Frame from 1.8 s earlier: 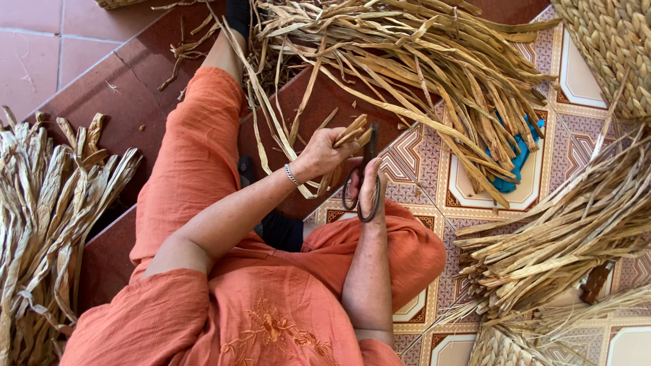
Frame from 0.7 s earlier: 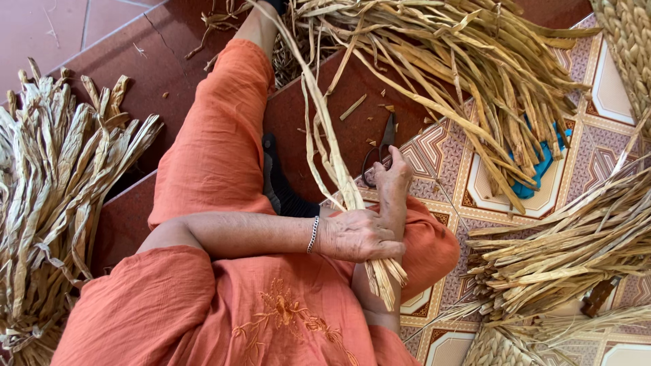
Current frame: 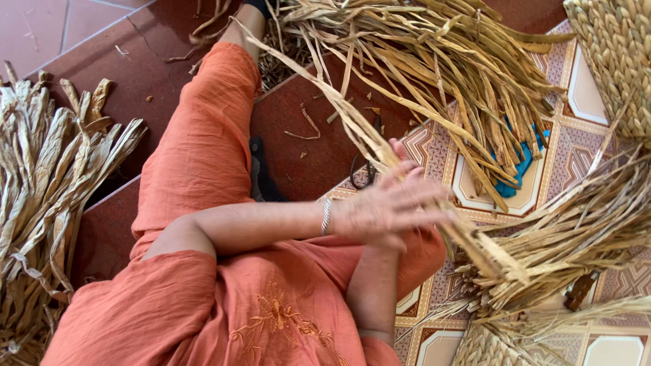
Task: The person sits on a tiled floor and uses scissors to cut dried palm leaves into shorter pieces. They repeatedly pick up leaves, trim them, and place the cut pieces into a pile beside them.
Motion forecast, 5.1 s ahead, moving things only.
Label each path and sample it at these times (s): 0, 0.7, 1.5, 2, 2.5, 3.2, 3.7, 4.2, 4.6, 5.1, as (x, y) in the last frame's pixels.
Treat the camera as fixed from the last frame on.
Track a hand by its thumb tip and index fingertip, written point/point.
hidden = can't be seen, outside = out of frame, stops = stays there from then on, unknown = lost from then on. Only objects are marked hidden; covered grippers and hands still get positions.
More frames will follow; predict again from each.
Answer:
black metal scissors: (368, 158) (368, 158) (368, 158) (368, 158) (368, 158) (368, 158) (368, 158) (369, 151) (365, 148) (295, 156)
small bunch of dried palm leaves: (397, 168) (403, 191) (446, 207) (462, 202) (424, 221) (281, 185) (219, 195) (209, 194) (212, 184) (217, 186)
left hand: (411, 241)/(453, 207) (390, 191)/(389, 182) (305, 46)/(309, 39) (336, 138)/(354, 125) (405, 158)/(416, 162) (237, 91)/(271, 109) (225, 133)/(239, 134) (231, 139)/(242, 145) (237, 122)/(242, 116) (249, 129)/(252, 126)
right hand: (424, 176)/(410, 162) (496, 214)/(483, 226) (574, 273)/(549, 287) (581, 273)/(551, 272) (548, 302)/(512, 309) (412, 209)/(399, 201) (379, 232)/(379, 241) (365, 159)/(382, 150) (359, 154)/(374, 145) (277, 156)/(293, 130)

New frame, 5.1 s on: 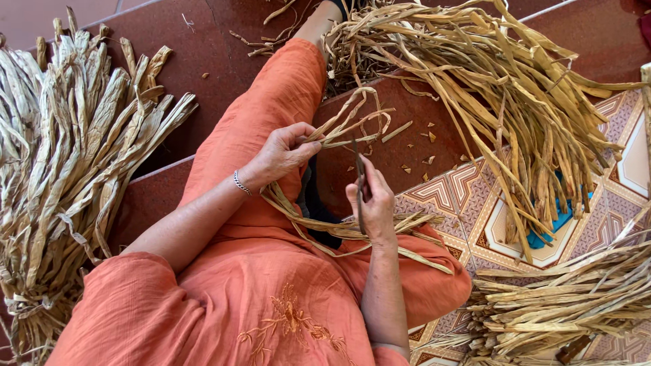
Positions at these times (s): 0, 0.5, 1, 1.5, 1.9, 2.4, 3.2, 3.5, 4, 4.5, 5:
black metal scissors: (360, 183) (352, 178) (377, 163) (401, 172) (369, 175) (378, 167) (371, 146) (392, 162) (454, 192) (487, 203) (487, 203)
small bunch of dried palm leaves: (277, 196) (277, 195) (280, 200) (277, 194) (277, 194) (274, 190) (272, 186) (270, 182) (279, 173) (302, 153) (320, 165)
left hand: (320, 146)/(323, 143) (319, 147)/(322, 143) (322, 156)/(326, 152) (313, 141)/(318, 134) (311, 141)/(317, 140) (303, 138)/(308, 131) (288, 128)/(294, 128) (282, 127)/(289, 113) (272, 94)/(287, 107) (245, 51)/(272, 67) (243, 113)/(220, 117)
right hand: (348, 184)/(363, 156) (349, 179)/(349, 160) (395, 163)/(358, 145) (416, 178)/(384, 153) (366, 172)/(362, 151) (384, 161)/(365, 154) (375, 137)/(357, 142) (385, 156)/(385, 155) (447, 204)/(462, 184) (360, 224)/(388, 176) (363, 189)/(365, 179)

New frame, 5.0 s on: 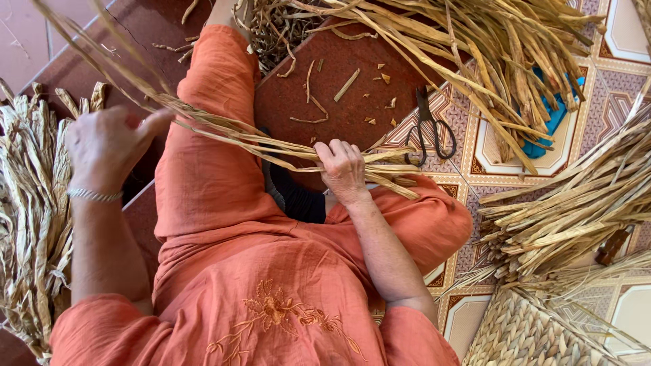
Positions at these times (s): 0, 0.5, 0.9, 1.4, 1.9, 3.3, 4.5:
black metal scissors: (428, 127) (428, 127) (428, 127) (428, 127) (428, 127) (408, 127) (493, 147)
small bunch of dried palm leaves: (270, 145) (264, 144) (245, 151) (258, 153) (253, 161) (163, 71) (176, 87)
left hand: (164, 118)/(146, 130) (307, 161)/(312, 132) (269, 169)/(269, 142) (314, 157)/(318, 142) (325, 173)/(331, 152) (245, 70)/(246, 55) (266, 50)/(275, 25)
right hand: (323, 155)/(320, 144) (335, 141)/(331, 134) (344, 143)/(338, 140) (410, 148)/(404, 113) (414, 129)/(372, 107) (403, 147)/(420, 132) (477, 147)/(483, 150)

